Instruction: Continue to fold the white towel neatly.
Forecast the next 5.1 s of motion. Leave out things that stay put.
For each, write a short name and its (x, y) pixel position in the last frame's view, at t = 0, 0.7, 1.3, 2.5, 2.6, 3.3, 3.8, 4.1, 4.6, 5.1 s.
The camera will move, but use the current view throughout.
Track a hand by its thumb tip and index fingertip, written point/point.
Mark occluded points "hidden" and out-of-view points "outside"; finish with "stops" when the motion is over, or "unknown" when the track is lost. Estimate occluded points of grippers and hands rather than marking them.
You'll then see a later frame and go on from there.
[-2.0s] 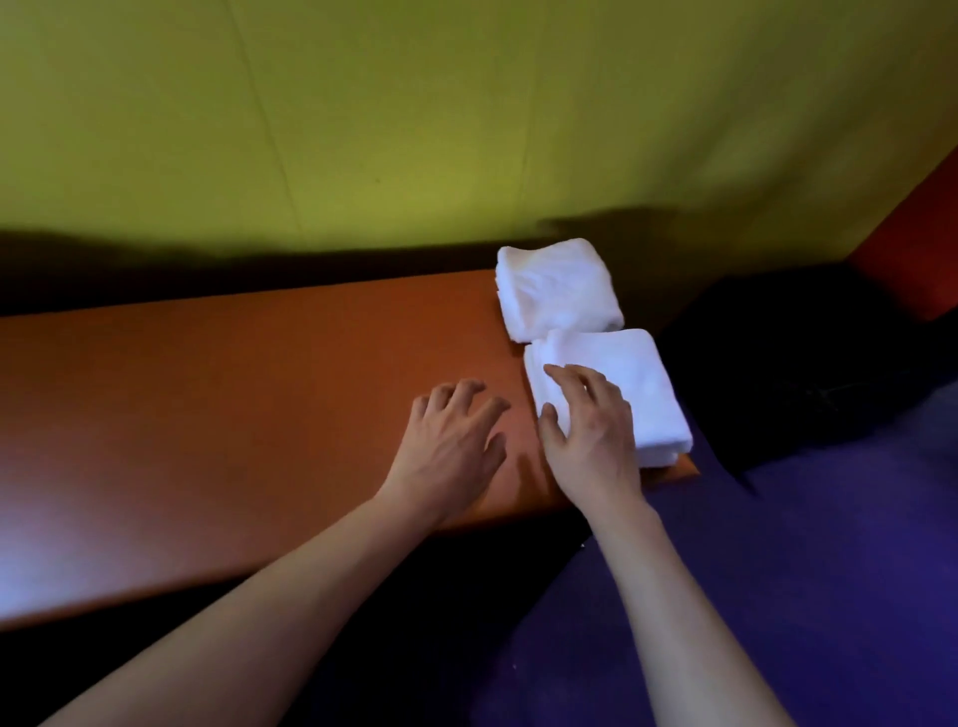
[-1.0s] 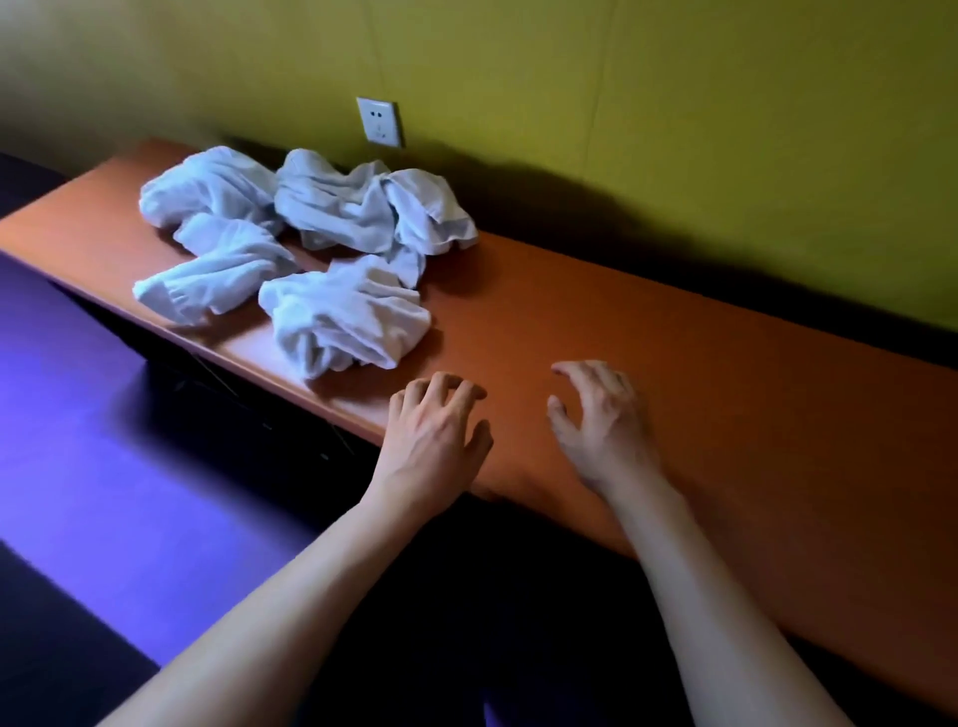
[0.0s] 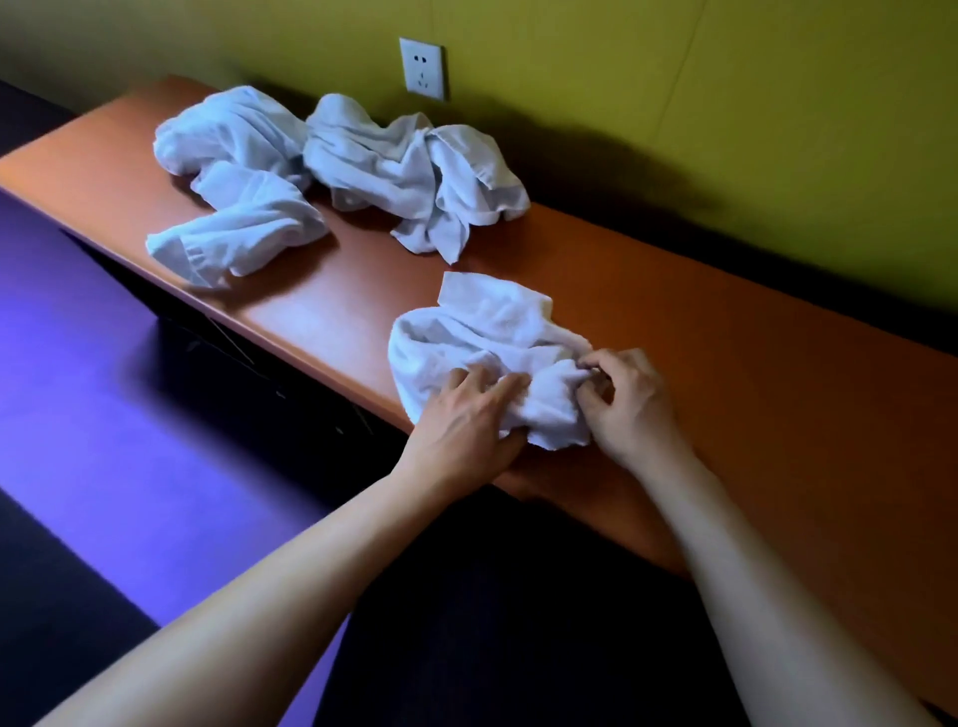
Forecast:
white towel: (491, 354) (597, 436) (710, 464) outside outside outside (798, 501) (766, 481) (759, 443) (784, 459)
left hand: (524, 431)/(522, 382) (621, 380)/(662, 363) (549, 297)/(514, 281) (685, 368)/(668, 335) (652, 344)/(653, 302) (533, 26)/outside unknown
right hand: (583, 380)/(576, 370) (686, 431)/(697, 440) outside outside outside unknown

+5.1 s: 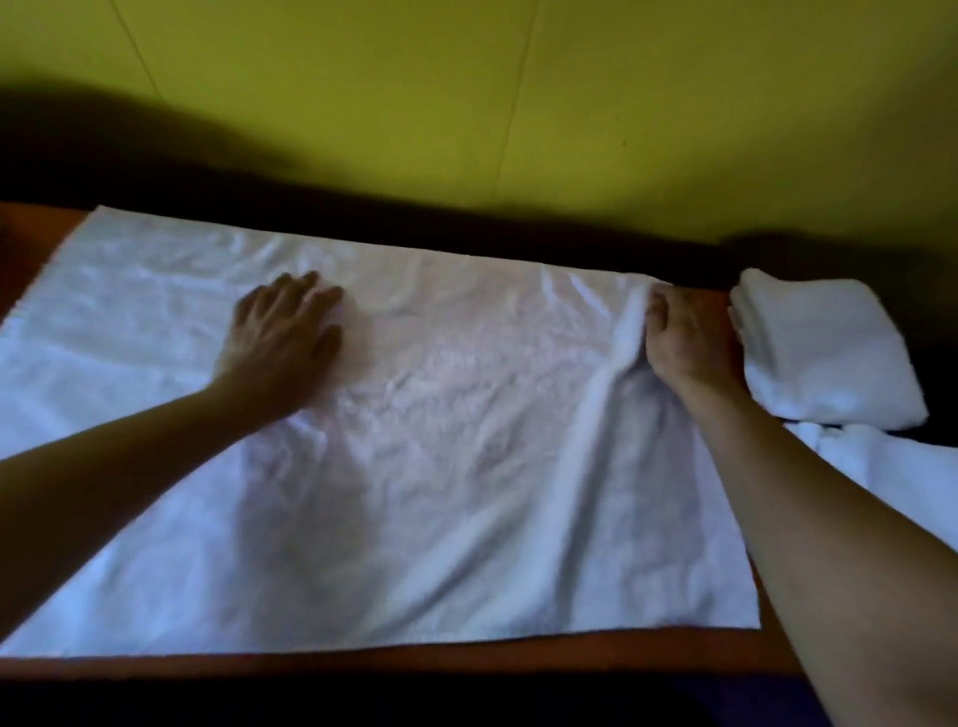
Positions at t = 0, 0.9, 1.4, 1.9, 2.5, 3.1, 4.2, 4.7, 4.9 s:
white towel: (397, 442) (393, 447) (360, 469) (262, 464) (167, 462) (195, 449) outside (190, 590) (234, 502)
left hand: (335, 331)/(329, 299) (708, 578)/(726, 554) (696, 578)/(668, 612) (87, 562)/(101, 555) outside outside outside outside outside
right hand: (665, 297)/(668, 293) (702, 319)/(711, 324) (731, 249)/(741, 268) (405, 142)/(422, 147) (105, 155)/(92, 164) (339, 590)/(429, 583) outside (479, 448)/(493, 439) (458, 352)/(468, 353)

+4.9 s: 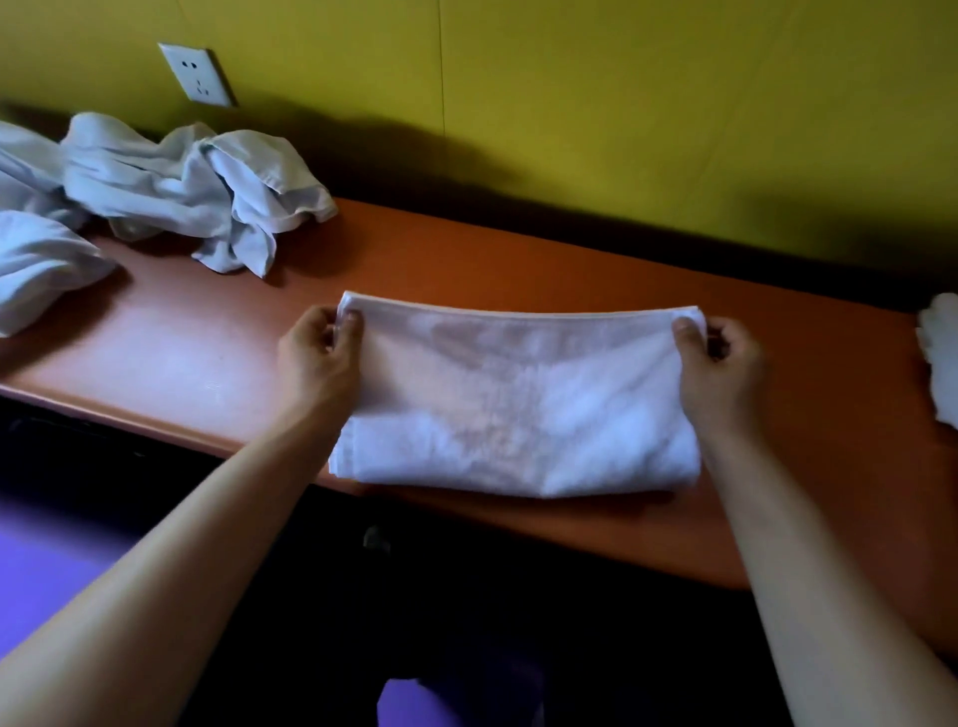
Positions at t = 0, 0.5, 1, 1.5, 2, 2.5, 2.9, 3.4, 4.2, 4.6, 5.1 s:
white towel: (518, 399) (522, 398) (520, 397) (426, 381) (416, 383) (449, 410) (583, 450) (839, 492) outside outside outside
left hand: (350, 309)/(357, 333) (417, 357)/(409, 338) (435, 419)/(428, 375) (353, 414)/(354, 403) (366, 400)/(355, 410) (417, 442)/(375, 414) (542, 452)/(519, 410) (798, 489)/(813, 432) outside outside outside
right hand: (685, 319)/(685, 324) (648, 352)/(673, 357) (648, 420)/(651, 430) (441, 338)/(455, 363) (442, 369)/(440, 359) (493, 403)/(521, 394) (636, 443)/(651, 425) (885, 496)/(909, 462) outside outside outside

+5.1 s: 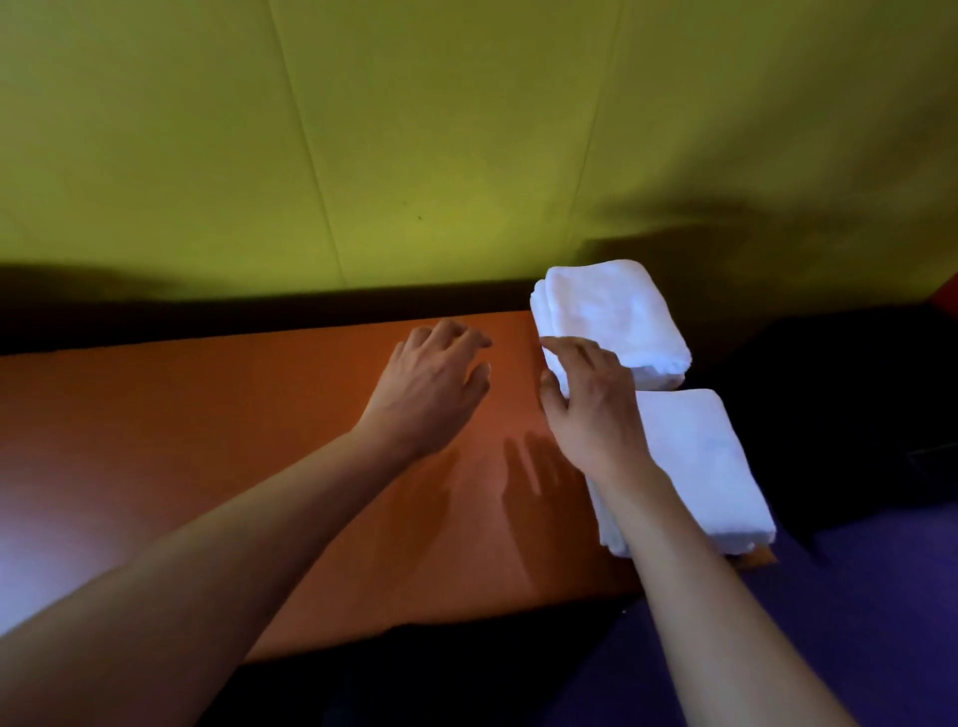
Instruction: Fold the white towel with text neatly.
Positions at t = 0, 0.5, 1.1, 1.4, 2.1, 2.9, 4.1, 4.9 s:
left hand: (485, 371)/(482, 352) (157, 504)/(168, 463) outside outside outside outside/(35, 547) outside outside
right hand: (550, 376)/(547, 343) (287, 454)/(282, 410) outside outside outside (9, 523)/(39, 509) (40, 258)/(51, 287) outside

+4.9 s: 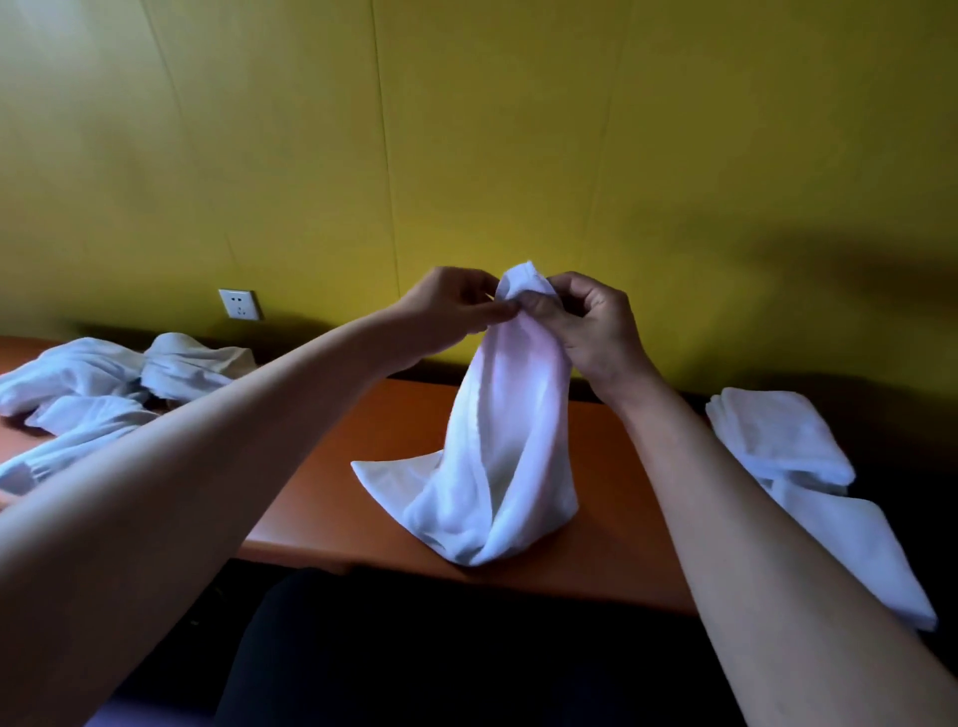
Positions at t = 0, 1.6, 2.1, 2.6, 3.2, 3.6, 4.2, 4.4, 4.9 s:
white towel with blue text: (497, 442) hidden (476, 489) (474, 493) (475, 478) (481, 481) (468, 470) (432, 468) (385, 481)

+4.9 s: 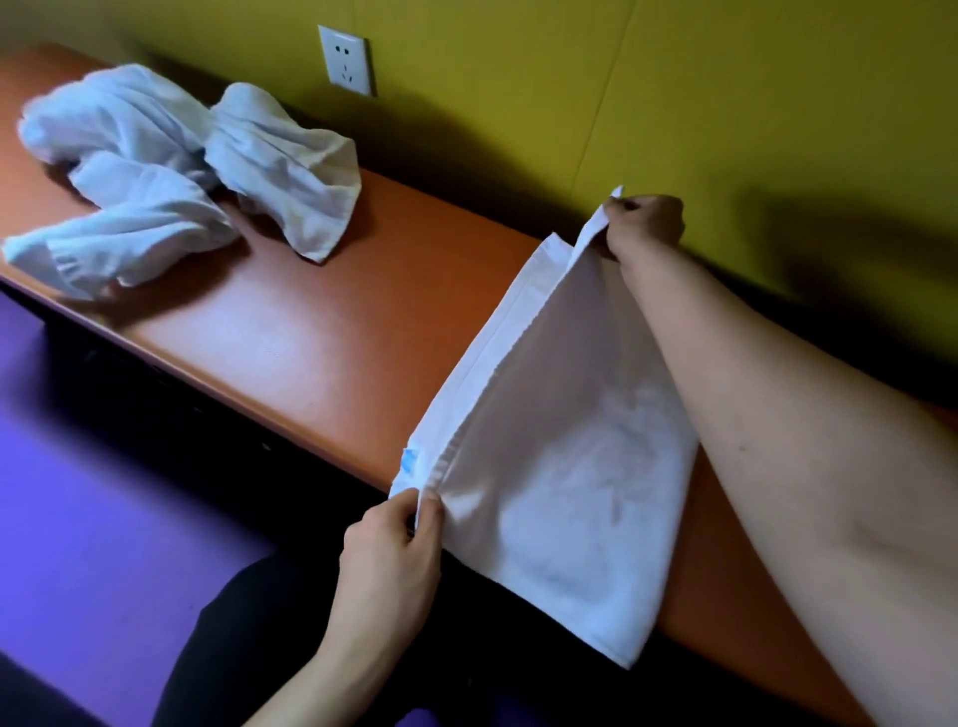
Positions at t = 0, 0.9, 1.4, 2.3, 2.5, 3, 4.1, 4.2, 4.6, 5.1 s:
white towel with blue text: (551, 450) (566, 447) (618, 504) (644, 539) (624, 497) (592, 451) (544, 435) (524, 421) (524, 417) (526, 438)
left hand: (426, 486)/(423, 538) (407, 491)/(376, 479) (425, 567)/(450, 559) (487, 513)/(462, 545) (493, 414)/(476, 439) (515, 360)/(497, 337) (489, 465)/(494, 427) (460, 437)/(472, 424) (482, 439)/(460, 411) (509, 510)/(516, 503)
right hand: (615, 194)/(606, 217) (635, 622)/(646, 647) (768, 681)/(771, 669) (838, 574)/(832, 568) (801, 464)/(786, 456) (706, 384)/(713, 379) (587, 426)/(589, 429) (519, 446)/(524, 437) (478, 500)/(482, 484) (550, 422)/(537, 396)

